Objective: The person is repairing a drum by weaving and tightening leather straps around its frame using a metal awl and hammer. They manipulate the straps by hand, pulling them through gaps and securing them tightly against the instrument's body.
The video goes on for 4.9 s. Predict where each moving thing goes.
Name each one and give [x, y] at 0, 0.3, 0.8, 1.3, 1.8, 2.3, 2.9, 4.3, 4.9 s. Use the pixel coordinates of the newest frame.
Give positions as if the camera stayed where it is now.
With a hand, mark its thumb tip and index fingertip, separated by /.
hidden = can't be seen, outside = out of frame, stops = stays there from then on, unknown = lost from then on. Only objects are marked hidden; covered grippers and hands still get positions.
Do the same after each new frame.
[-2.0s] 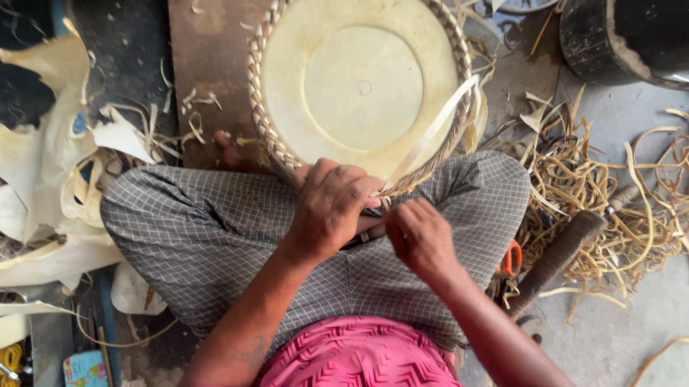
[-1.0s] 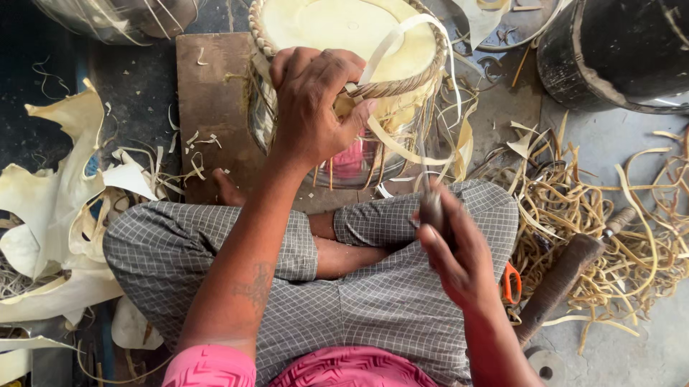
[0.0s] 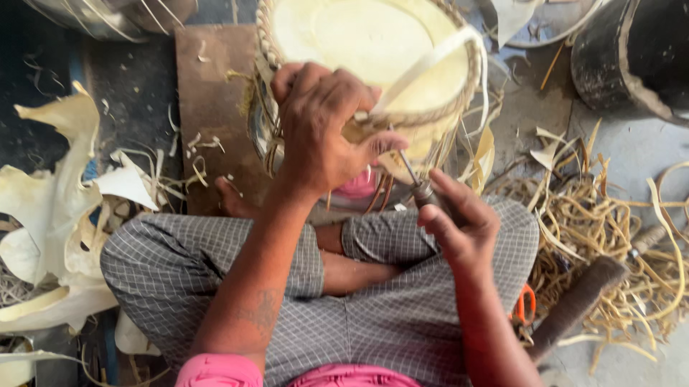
drum with cream hide head and braided rim: [366, 77] [366, 76] [348, 149] [319, 183] [335, 189] [335, 189] [319, 182] [339, 137] [327, 146]
metal awl with wooden handle: [430, 200] [395, 205] [378, 253] [378, 253] [378, 253] [378, 253] [378, 253] [394, 267] [390, 253]
pale leather strap: [444, 47] [444, 47] [413, 278] outside [357, 248] [360, 275] [349, 213] [350, 120] [378, 138]
left hand: [412, 140]/[369, 107] [408, 138]/[378, 117] [375, 233]/[374, 239] [356, 247]/[350, 242] [377, 280]/[376, 267] [381, 311]/[384, 296] [345, 251]/[346, 243] [391, 189]/[381, 168] [375, 229]/[379, 217]
right hand: [425, 207]/[436, 171] [396, 213]/[407, 180] [439, 221]/[399, 250] outside [394, 291]/[394, 281] [391, 301]/[391, 290] [423, 278]/[415, 281] [397, 273]/[381, 228] [372, 283]/[356, 273]

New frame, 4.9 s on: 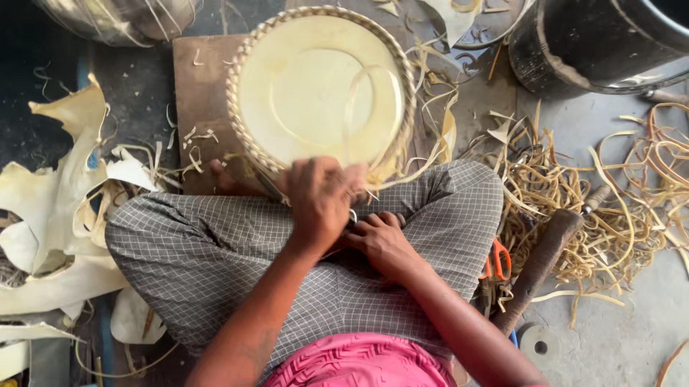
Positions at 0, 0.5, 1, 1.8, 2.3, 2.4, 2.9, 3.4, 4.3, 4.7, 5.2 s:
drum with cream hide head and braided rim: [321, 101] [326, 107] [332, 107] [337, 102] [339, 99] [341, 95] [325, 99] [332, 96] [323, 110] [326, 116] [326, 116]
metal awl with wooden handle: [377, 221] [373, 243] [373, 243] [373, 243] [374, 249] [378, 254] [446, 133] [352, 126] [305, 122] stops
pale leather strap: [361, 86] [363, 147] [397, 227] [381, 231] [362, 214] [362, 214] [362, 214] [362, 214] [362, 214] [333, 202] [322, 249]
left hand: [362, 178]/[364, 166] [359, 191]/[367, 183] [361, 202]/[351, 184] [358, 187]/[361, 169] [352, 191]/[350, 178] [353, 193]/[351, 175] [331, 167]/[330, 153] [323, 164]/[328, 151] [308, 150]/[309, 147] [322, 223]/[316, 222] [311, 223]/[325, 226]
right hand: [361, 248]/[346, 238] [378, 219]/[392, 222] [429, 232]/[439, 210] [394, 203]/[395, 214] [388, 246]/[376, 235] [388, 269]/[378, 249] [523, 82]/[489, 108] [419, 72]/[401, 92] [356, 203]/[354, 194] [335, 241]/[338, 225] [342, 268]/[340, 270]

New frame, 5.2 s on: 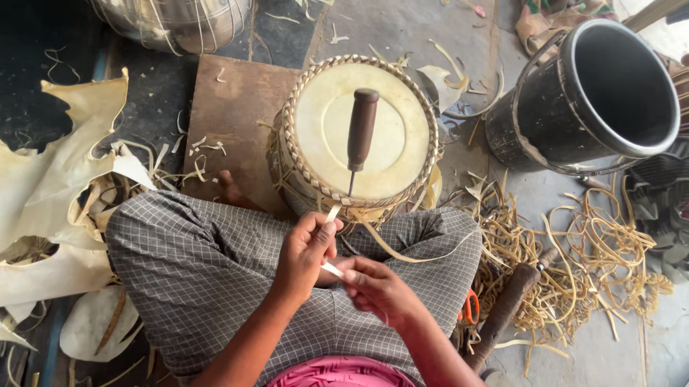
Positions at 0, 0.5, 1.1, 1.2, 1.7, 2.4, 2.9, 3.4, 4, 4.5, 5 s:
metal awl with wooden handle: [361, 133] [361, 133] [361, 133] [361, 133] [359, 118] [357, 124] [357, 130] [366, 139] [486, 33] [421, 156] [373, 246]
pale leather strap: [328, 253] [332, 246] [349, 247] [354, 246] [351, 248] [352, 244] [336, 242] [354, 252] [392, 165] [392, 165] [394, 147]
left hand: [331, 223]/[340, 228] [362, 256]/[367, 237] [340, 211]/[342, 211] [342, 210]/[342, 209] [347, 211]/[347, 210] [338, 207]/[342, 205] [342, 212]/[339, 216] [346, 222]/[353, 203] [382, 239]/[373, 212] [358, 209]/[359, 189] [352, 204]/[356, 188]
right hand: [348, 270]/[343, 274] [368, 261]/[363, 250] [390, 163]/[407, 141] [368, 142]/[394, 106] [343, 125]/[376, 77] [341, 127]/[376, 79] [349, 131]/[371, 89] [379, 125]/[377, 96] outside [361, 271]/[353, 256] [368, 203]/[382, 180]

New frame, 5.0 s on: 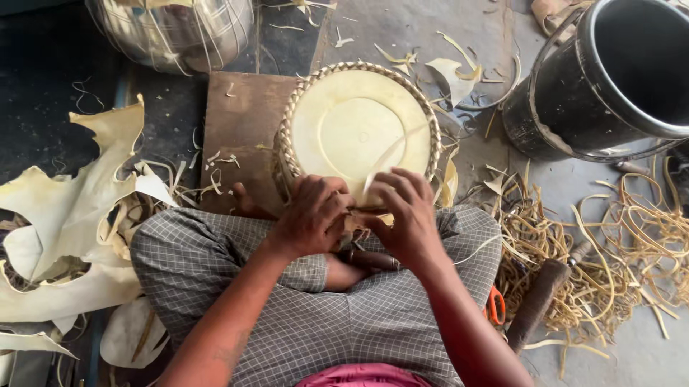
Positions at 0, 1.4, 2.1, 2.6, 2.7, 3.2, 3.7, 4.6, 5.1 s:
drum with cream hide head and braided rim: [358, 140] [357, 125] [351, 118] [348, 106] [348, 105] [362, 132] stops
metal awl with wooden handle: [372, 260] [388, 257] [389, 136] [339, 107] [343, 113] [365, 140] stops
pale leather strap: [388, 156] [410, 122] stops
pale leather strap: [474, 253] [474, 253] [474, 253] [474, 253] [474, 253] [455, 246] [349, 257] [329, 278] [338, 287]
left hand: [350, 216]/[352, 200] [363, 221]/[352, 201] [367, 223]/[355, 212] [362, 210]/[350, 204] [361, 211]/[347, 205] [355, 212]/[350, 199] [343, 236]/[333, 227] [376, 278]/[379, 266] [348, 231]/[349, 230]
right hand: [365, 215]/[378, 190] [396, 283]/[376, 240] [469, 106]/[441, 100] [411, 86]/[390, 86] [391, 85]/[375, 87] [382, 240]/[386, 235] [354, 291]/[340, 285] [371, 279]/[368, 267] [374, 150]/[398, 123]

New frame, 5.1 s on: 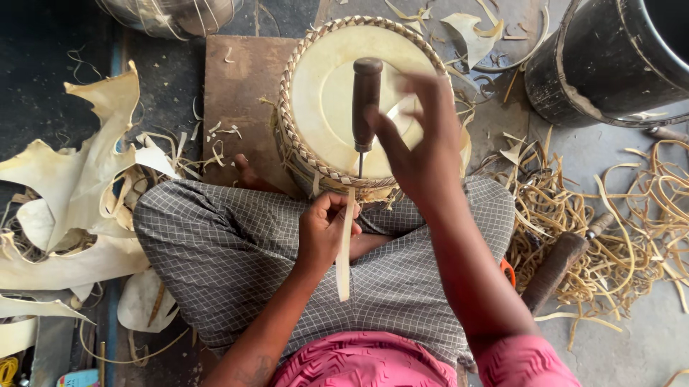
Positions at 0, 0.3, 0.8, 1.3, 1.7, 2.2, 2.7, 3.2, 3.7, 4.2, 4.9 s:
metal awl with wooden handle: [365, 109] [351, 103] [352, 100] [352, 100] [352, 101] [353, 100] [358, 105] [371, 108] [361, 90] [358, 91] [375, 196]
pale leather strap: [343, 263] [352, 257] [370, 241] [354, 257] [376, 244] [364, 251] [368, 261] [360, 235] [369, 234] [363, 245] [380, 247]
left hand: [354, 208]/[355, 207] [349, 200]/[352, 197] [347, 198]/[349, 198] [345, 198]/[346, 196] [348, 198]/[349, 198] [351, 205]/[352, 194] [351, 199]/[351, 193] [348, 186]/[342, 182] [375, 170]/[378, 164] [365, 190]/[373, 177] [369, 204]/[376, 200]
right hand: [378, 122]/[404, 92] [333, 75]/[333, 58] [336, 74]/[336, 59] [335, 75]/[336, 60] [334, 75]/[334, 59] [336, 74]/[336, 59] [341, 74]/[346, 57] [368, 74]/[378, 50] [372, 50]/[371, 16] outside [393, 247]/[387, 237]

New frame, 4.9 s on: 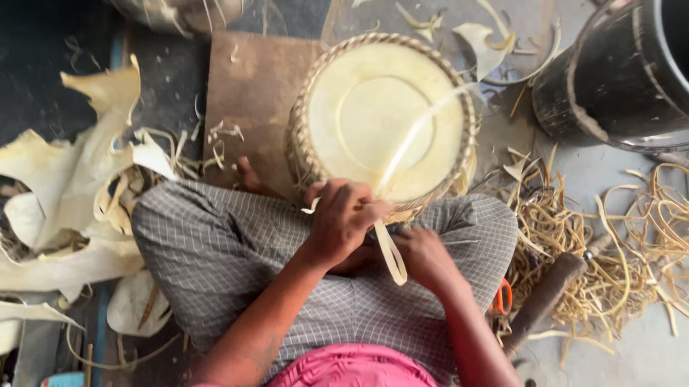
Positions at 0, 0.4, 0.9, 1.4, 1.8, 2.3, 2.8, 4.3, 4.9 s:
drum with cream hide head and braided rim: [384, 127] [388, 138] [385, 136] [383, 134] [362, 137] [381, 127] [381, 131] [384, 136] [377, 131]
metal awl with wooden handle: [386, 207] [388, 251] [388, 251] [388, 251] [388, 251] [381, 235] [465, 247] [450, 241] [450, 259]
pale leather strap: [392, 256] [398, 252] [453, 100] [469, 203] [434, 174] [423, 97] stops
left hand: [380, 213]/[388, 210] [379, 213]/[380, 204] [388, 223]/[382, 207] [380, 219]/[373, 212] [369, 220]/[368, 214] [349, 219]/[348, 193] [376, 221]/[364, 207] [388, 230]/[390, 205] [387, 223]/[385, 208]
right hand: [397, 259]/[391, 248] [382, 210]/[392, 199] [569, 108]/[542, 99] [384, 210]/[391, 203] [465, 144]/[444, 145] [385, 251]/[384, 240] [451, 285]/[455, 233] [467, 279]/[450, 230] [449, 277]/[445, 237]

